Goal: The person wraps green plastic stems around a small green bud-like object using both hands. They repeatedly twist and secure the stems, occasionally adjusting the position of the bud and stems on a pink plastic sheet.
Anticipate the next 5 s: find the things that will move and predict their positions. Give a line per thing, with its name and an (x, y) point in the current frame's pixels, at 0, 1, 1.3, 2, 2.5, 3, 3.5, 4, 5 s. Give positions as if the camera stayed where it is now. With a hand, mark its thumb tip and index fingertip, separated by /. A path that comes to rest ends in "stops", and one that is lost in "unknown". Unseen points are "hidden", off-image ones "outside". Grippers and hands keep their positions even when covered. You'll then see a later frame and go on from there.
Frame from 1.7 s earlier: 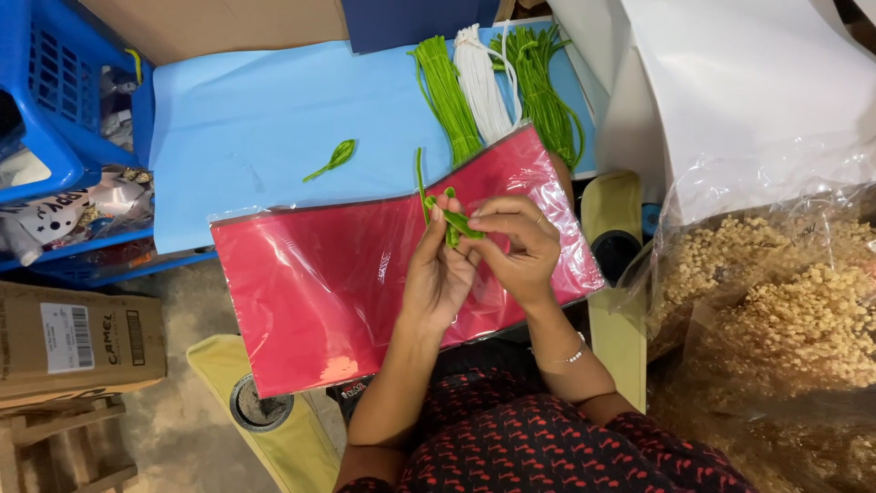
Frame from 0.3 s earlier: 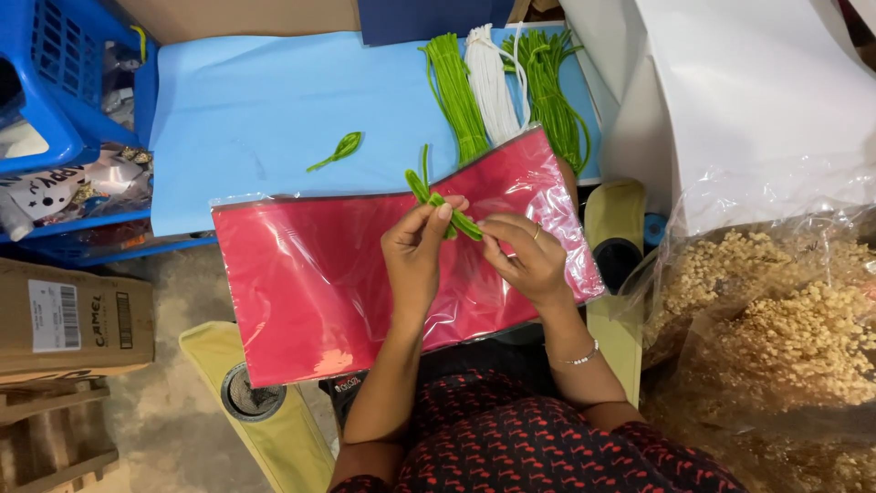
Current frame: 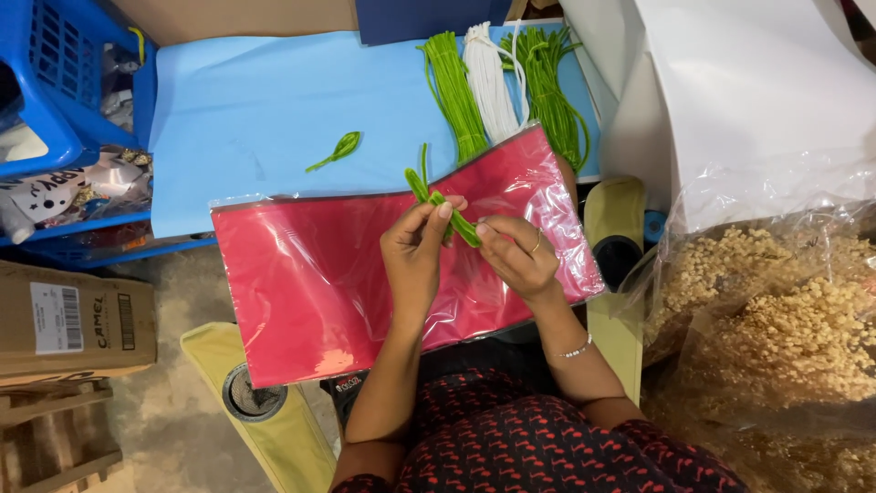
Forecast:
folded green pipe-cleaner bud: (442, 208) (444, 204) (442, 203) (442, 200) (443, 200) (440, 199) (451, 197) (467, 200) (472, 220)
left hand: (451, 205)/(459, 203) (468, 209)/(474, 211) (465, 207)/(471, 206) (457, 204)/(467, 198) (457, 208)/(468, 202) (429, 190)/(437, 179) (449, 195)/(455, 182) (478, 207)/(478, 189) (481, 247)/(497, 242)
right hand: (481, 231)/(478, 232) (458, 238)/(456, 236) (457, 235)/(455, 232) (453, 235)/(453, 220) (456, 235)/(449, 227) (451, 232)/(473, 202) (484, 203)/(486, 186) (504, 193)/(496, 183) (470, 219)/(472, 211)

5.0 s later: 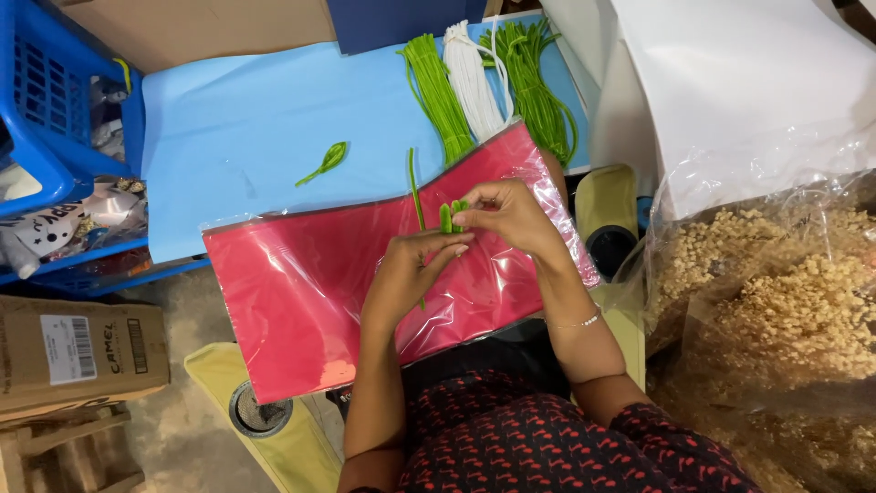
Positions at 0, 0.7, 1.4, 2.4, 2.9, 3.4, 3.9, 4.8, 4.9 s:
folded green pipe-cleaner bud: (453, 222) (453, 231) (454, 237) (460, 238) (455, 236) (448, 235) (454, 246) (367, 214) (374, 215)
left hand: (463, 250)/(478, 243) (457, 255)/(472, 253) (468, 268)/(479, 253) (471, 272)/(486, 259) (450, 258)/(478, 254) (449, 258)/(471, 253) (457, 268)/(477, 265) (377, 220)/(387, 216) (381, 216)/(391, 210)
right hand: (454, 221)/(455, 212) (447, 238)/(441, 197) (449, 236)/(442, 206) (460, 234)/(459, 213) (461, 230)/(460, 215) (467, 234)/(459, 212) (464, 240)/(465, 225) (431, 278)/(415, 276) (426, 277)/(417, 280)

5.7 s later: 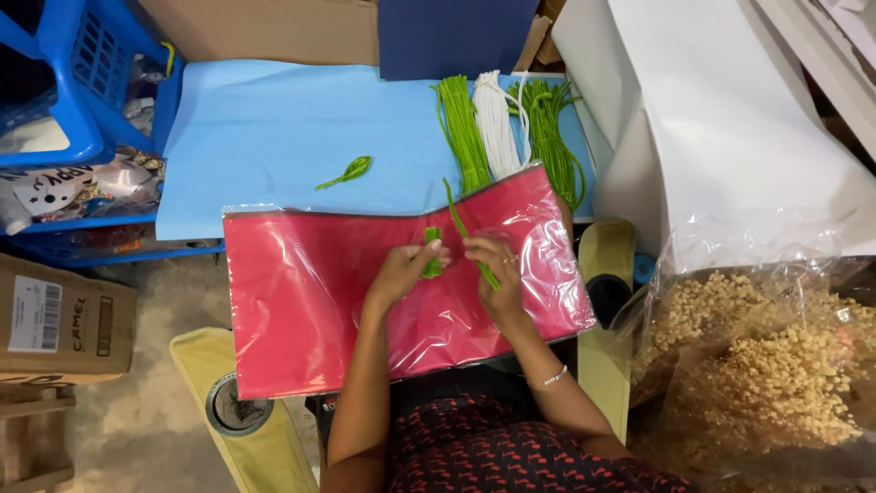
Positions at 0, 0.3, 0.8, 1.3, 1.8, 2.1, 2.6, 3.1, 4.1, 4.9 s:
folded green pipe-cleaner bud: (433, 253) (440, 249) (402, 219) (443, 230) (413, 220) (392, 211) (337, 209) (461, 240) (480, 242) (447, 236)
long green pipe-cleaner stem: (464, 234) (435, 235) (424, 263) (462, 286) (433, 303) (442, 293) (426, 267) (496, 322) (515, 293) (493, 276)
left hand: (442, 243)/(449, 257) (445, 244)/(453, 244) (411, 223)/(417, 215) (462, 253)/(464, 240) (425, 230)/(428, 221) (409, 220)/(409, 212) (361, 215)/(360, 207) (481, 262)/(487, 251) (490, 268)/(499, 257) (474, 258)/(471, 255)
right hand: (475, 259)/(462, 256) (451, 296)/(441, 294) (442, 333)/(438, 336) (491, 267)/(473, 273) (451, 301)/(432, 302) (438, 334)/(421, 333) (475, 345)/(458, 339) (503, 262)/(527, 240) (509, 261)/(517, 254) (465, 282)/(469, 237)

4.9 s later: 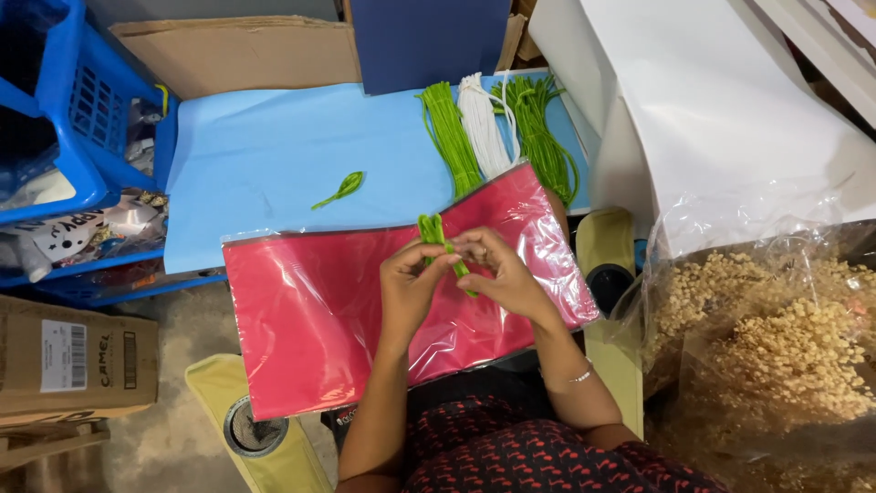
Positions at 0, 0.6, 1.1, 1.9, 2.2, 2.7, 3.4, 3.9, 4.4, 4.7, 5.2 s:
folded green pipe-cleaner bud: (431, 240) (408, 234) (388, 234) (383, 229) (380, 228) (372, 226) (367, 231) (377, 231) (395, 231) (344, 228) (347, 226)
long green pipe-cleaner stem: (463, 278) (442, 269) (429, 272) (429, 271) (427, 270) (419, 273) (414, 274) (425, 273) (431, 267) (399, 278) (405, 270)
left hand: (460, 258)/(457, 256) (436, 245)/(432, 244) (421, 245)/(418, 245) (411, 246)/(408, 239) (399, 245)/(400, 241) (382, 240)/(390, 243) (379, 245)/(385, 250) (401, 244)/(403, 251) (420, 244)/(422, 247) (361, 239)/(369, 247) (359, 239)/(365, 245)
right hand: (454, 283)/(455, 238) (437, 287)/(431, 282) (435, 296)/(427, 300) (439, 297)/(426, 282) (448, 291)/(431, 272) (444, 298)/(430, 288) (441, 294)/(428, 305) (430, 306)/(419, 280) (444, 282)/(437, 296) (426, 308)/(427, 321) (442, 284)/(436, 275)

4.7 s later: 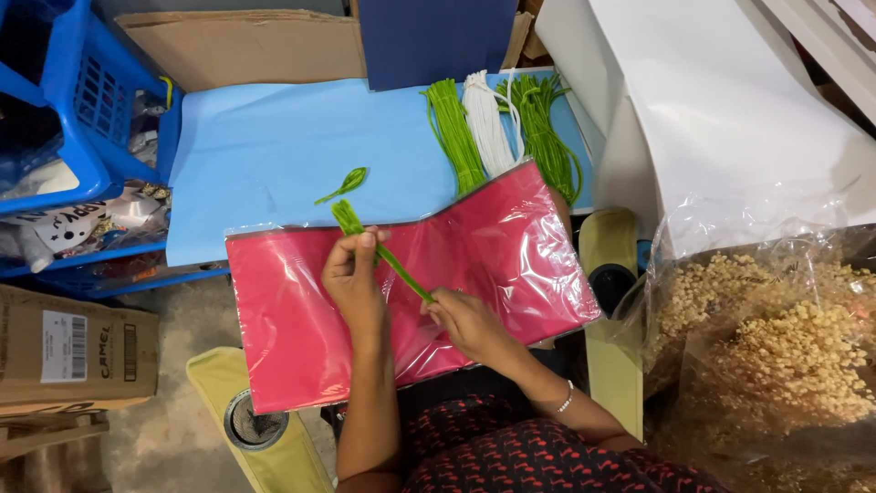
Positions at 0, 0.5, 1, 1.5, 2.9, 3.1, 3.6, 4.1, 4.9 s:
folded green pipe-cleaner bud: (350, 223) (353, 222) (390, 224) (400, 225) (462, 264) (467, 268) (472, 266) (483, 267) (477, 262)
long green pipe-cleaner stem: (404, 274) (410, 266) (430, 269) (435, 272) (517, 258) (522, 258) (515, 266) (524, 264) (529, 262)
left hand: (367, 234)/(375, 242) (364, 234)/(371, 240) (418, 238)/(418, 244) (428, 239)/(428, 241) (473, 289)/(482, 284) (478, 296)/(487, 290) (486, 294)/(497, 285) (488, 292)/(507, 285) (490, 287)/(504, 282)
right hand: (430, 305)/(430, 318) (447, 281)/(440, 272) (436, 291)/(429, 277) (437, 302)/(432, 282) (512, 253)/(506, 251) (517, 251)/(509, 250) (498, 258)/(497, 253) (497, 258)/(496, 254) (509, 256)/(506, 250)

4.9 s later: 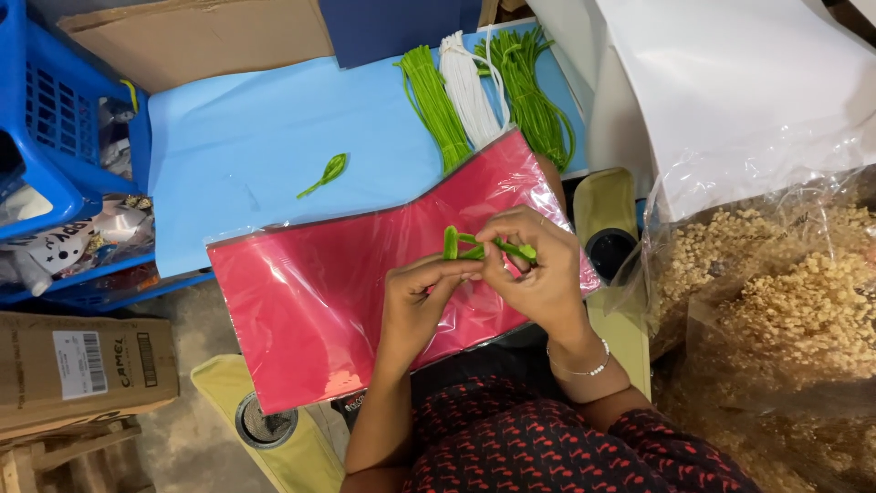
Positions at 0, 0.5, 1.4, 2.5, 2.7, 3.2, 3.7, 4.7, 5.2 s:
folded green pipe-cleaner bud: (452, 249) (454, 255) (462, 273) (483, 287) (483, 285) (469, 272) (455, 259) (454, 246) (460, 256)
long green pipe-cleaner stem: (504, 246) (505, 251) (486, 257) (507, 240) (514, 233) (537, 228) (473, 188) (476, 200) (489, 206)
left hand: (469, 274)/(482, 268) (471, 281)/(487, 279) (469, 294)/(490, 293) (475, 315)/(490, 315) (477, 314)/(492, 313) (463, 296)/(481, 293) (454, 282)/(471, 275) (463, 265)/(476, 254) (462, 283)/(477, 271)
right hand: (482, 241)/(476, 237) (478, 243)/(469, 245) (452, 263)/(446, 263) (504, 181)/(503, 185) (539, 151)/(534, 162) (608, 161)/(603, 170) (468, 242)/(454, 232) (462, 230)/(469, 224) (473, 245)/(457, 201)

